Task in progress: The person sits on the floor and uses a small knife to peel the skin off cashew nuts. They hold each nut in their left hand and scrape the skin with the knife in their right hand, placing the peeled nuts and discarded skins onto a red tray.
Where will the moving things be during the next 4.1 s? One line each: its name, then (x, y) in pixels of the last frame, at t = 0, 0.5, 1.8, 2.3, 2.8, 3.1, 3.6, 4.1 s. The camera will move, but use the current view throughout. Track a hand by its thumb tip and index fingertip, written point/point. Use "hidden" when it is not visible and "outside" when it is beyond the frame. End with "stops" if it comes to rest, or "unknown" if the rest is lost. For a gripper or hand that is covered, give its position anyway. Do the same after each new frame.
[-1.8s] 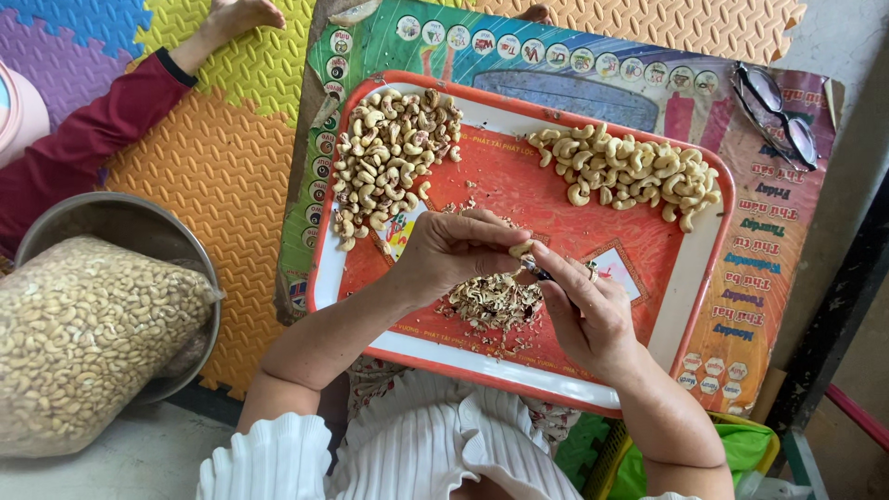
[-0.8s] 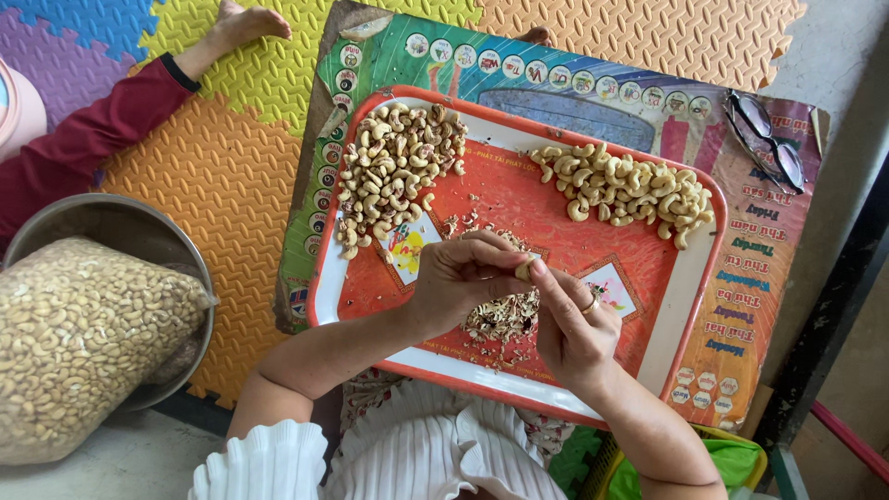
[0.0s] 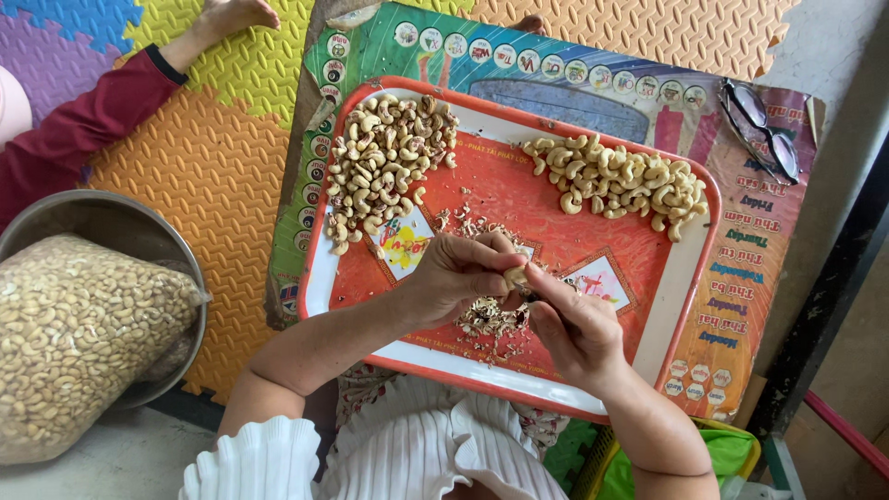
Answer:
small black-handled knife: (532, 296) hidden (536, 281) (538, 275) (555, 289) (571, 284) (580, 272) (534, 289)
cashew nut: (515, 276) (514, 265) (519, 257) (521, 258) (522, 254) (527, 262) (526, 271) (511, 276)
left hand: (510, 291)/(521, 260) (515, 280)/(518, 251) (510, 273)/(522, 244) (514, 277)/(525, 249) (515, 271)/(523, 237) (526, 280)/(529, 245) (525, 287)/(529, 262) (511, 297)/(510, 264)
right hand: (535, 307)/(526, 270) (545, 289)/(519, 263) (537, 293)/(526, 255) (545, 283)/(532, 253) (543, 276)/(532, 240) (543, 274)/(545, 243) (540, 270)/(543, 262) (536, 301)/(529, 262)

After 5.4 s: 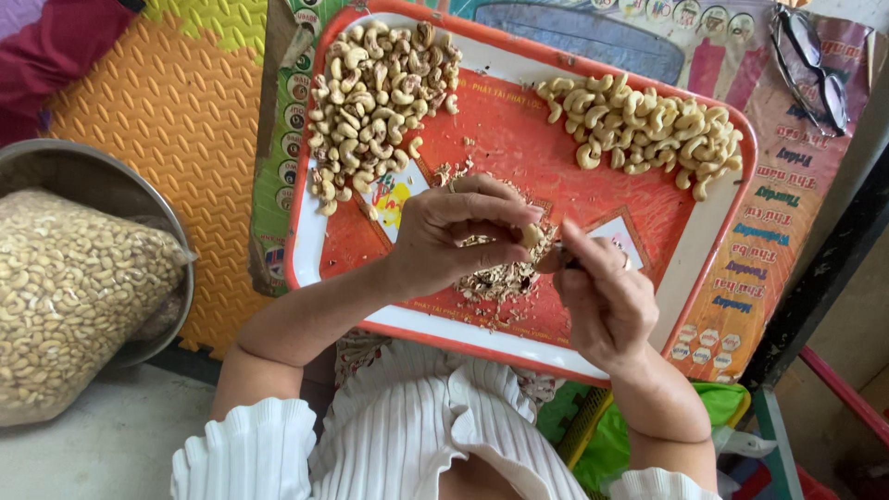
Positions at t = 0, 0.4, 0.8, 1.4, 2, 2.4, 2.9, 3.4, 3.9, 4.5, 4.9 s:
small black-handled knife: (572, 262) (546, 272) hidden hidden (572, 261) (572, 272) (551, 228) (551, 222) (552, 217) (533, 250) (523, 268)
cashew nut: (531, 235) (525, 246) (528, 240) (532, 239) (533, 243) (535, 239) (528, 209) (519, 190) (512, 176) (574, 92) hidden
left hand: (522, 258)/(531, 223) (522, 270)/(523, 231) (526, 270)/(526, 236) (529, 259)/(541, 221) (528, 263)/(543, 221) (523, 254)/(534, 223) (520, 220)/(536, 160) (514, 200)/(516, 130) (503, 190)/(504, 129) (574, 94)/(578, 88) (482, 144)/(498, 131)
right hand: (574, 267)/(568, 224) (547, 277)/(535, 245) (558, 268)/(535, 244) (558, 271)/(543, 237) (575, 268)/(560, 235) (564, 270)/(550, 230) (558, 238)/(537, 197) (556, 214)/(526, 178) (557, 228)/(532, 194) (517, 270)/(492, 249) (519, 278)/(516, 258)

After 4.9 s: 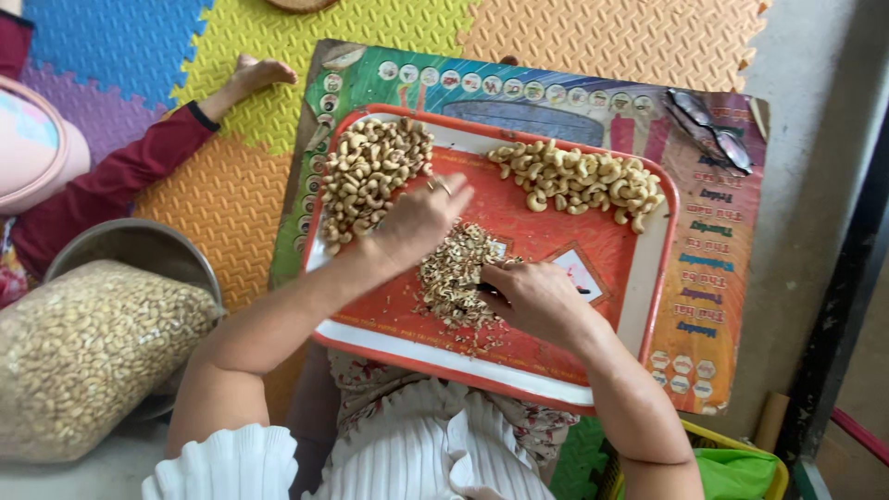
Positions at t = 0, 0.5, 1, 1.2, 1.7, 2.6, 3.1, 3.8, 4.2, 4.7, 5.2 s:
small black-handled knife: (492, 290) (502, 295) (661, 294) (656, 297) (642, 304) (474, 285) (486, 237) (484, 241) (489, 250) (483, 248) hidden
cashew nut: hidden hidden hidden hidden hidden (358, 147) (470, 218) (463, 229) stops
left hand: (457, 197)/(469, 187) (452, 281)/(467, 272) (419, 244)/(440, 232) (422, 266)/(445, 260) (328, 152)/(344, 140) (356, 162)/(358, 147) (457, 224)/(463, 210) (460, 248)/(465, 220) stops
right hand: (488, 299)/(486, 283) (490, 314)/(498, 297) (642, 269)/(677, 219) (722, 311)/(703, 325) (622, 271)/(685, 209) (472, 294)/(452, 246) (495, 246)/(474, 206) (496, 254)/(476, 217) (507, 262)/(482, 231) (503, 257)/(473, 228) (502, 251)/(467, 224)

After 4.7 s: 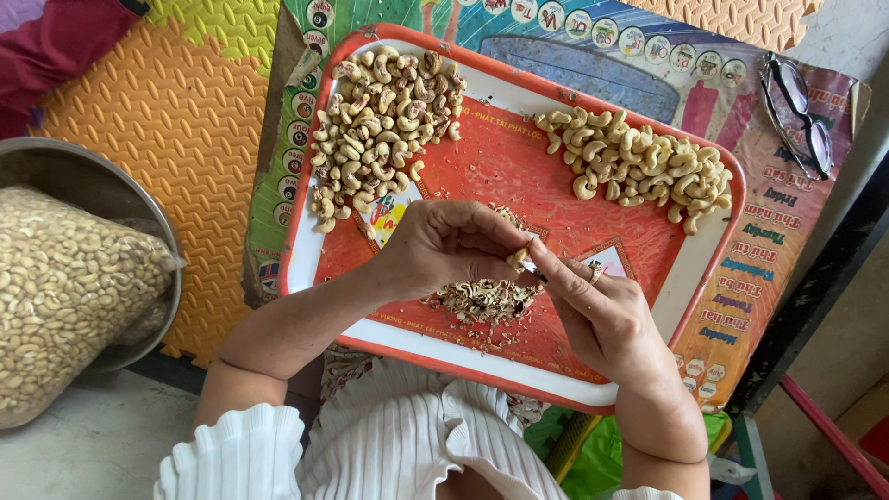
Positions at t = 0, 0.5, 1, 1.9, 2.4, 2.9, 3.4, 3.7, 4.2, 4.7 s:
cashew nut: (518, 257) (520, 245) (510, 241) (512, 213) (513, 228) (515, 236) (514, 234) (515, 238) (512, 257) (505, 269)
left hand: (512, 277)/(525, 245) (507, 264)/(516, 236) (501, 245)/(511, 229) (494, 227)/(507, 208) (497, 242)/(506, 220) (502, 252)/(512, 232) (502, 249)/(509, 230) (502, 252)/(512, 233) (496, 268)/(509, 248) (486, 274)/(504, 260)
right hand: (559, 284)/(532, 250) (559, 276)/(525, 244) (549, 266)/(518, 236) (554, 283)/(530, 239) (541, 275)/(526, 232) (544, 272)/(532, 238) (545, 273)/(529, 237) (545, 274)/(523, 244) (548, 284)/(531, 254) (542, 288)/(513, 265)

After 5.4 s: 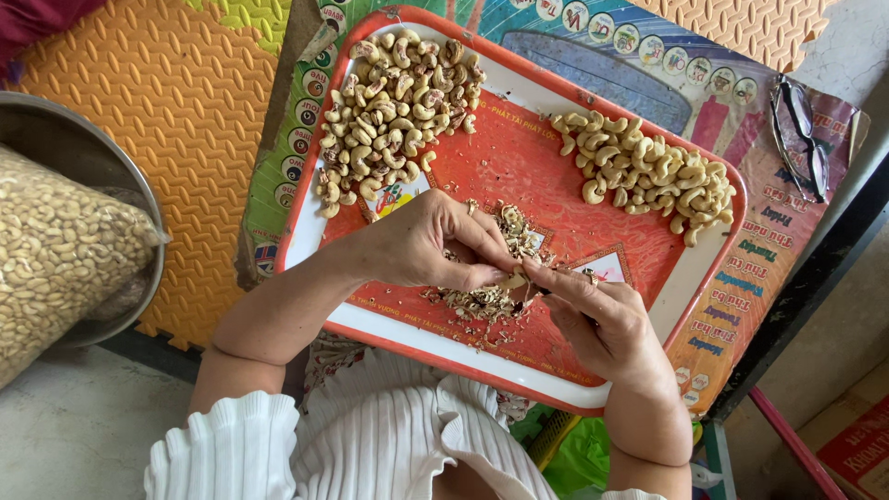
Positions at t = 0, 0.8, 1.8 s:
small black-handled knife: (542, 290) (541, 261) (531, 288)
cashew nut: (513, 278) (530, 245) (491, 264)
left hand: (493, 275)/(519, 266) (518, 251)/(516, 232) (497, 278)/(500, 234)
right hand: (550, 293)/(527, 263) (552, 269)/(539, 220) (544, 290)/(516, 264)

